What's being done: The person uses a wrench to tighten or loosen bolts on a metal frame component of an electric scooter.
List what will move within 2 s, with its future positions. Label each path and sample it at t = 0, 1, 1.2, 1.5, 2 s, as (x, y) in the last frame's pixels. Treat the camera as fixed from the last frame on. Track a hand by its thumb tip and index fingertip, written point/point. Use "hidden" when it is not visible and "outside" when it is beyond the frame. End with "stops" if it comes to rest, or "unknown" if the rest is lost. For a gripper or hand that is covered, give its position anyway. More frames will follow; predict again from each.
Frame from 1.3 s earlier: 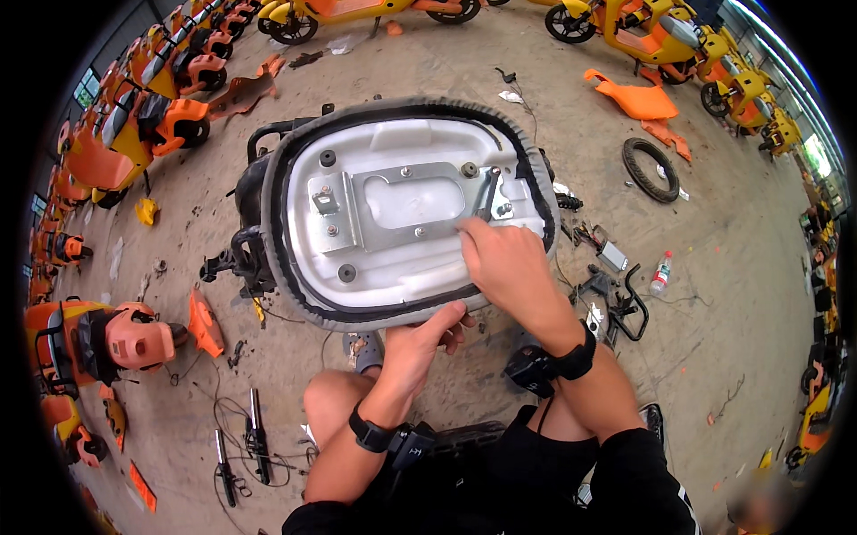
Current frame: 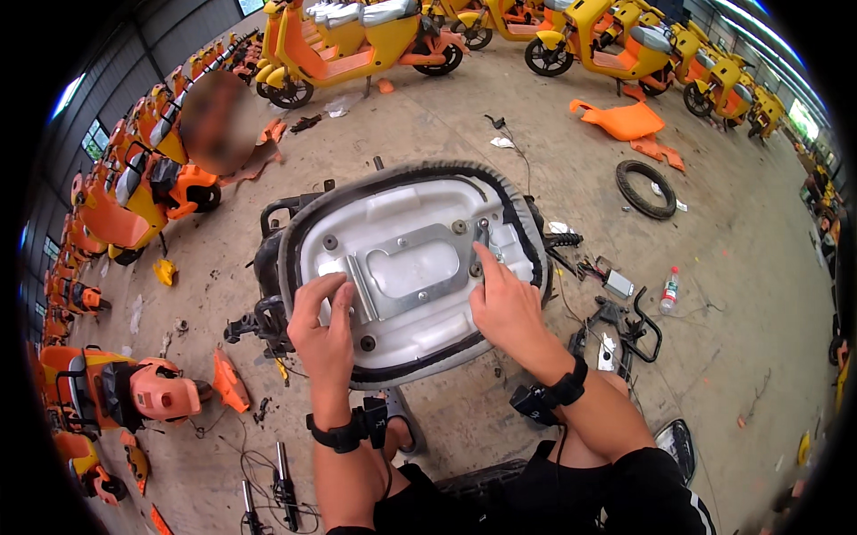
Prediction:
scooter seat with white underside and metal bracket: (414, 272) (401, 277) stops
metal socket wrench: (482, 238) (488, 215) (505, 221) (504, 233) (502, 242)
right hand: (481, 287)/(484, 245) (506, 243)/(499, 233) (523, 241)/(517, 221) (524, 252)/(518, 233) (517, 258)/(512, 238)

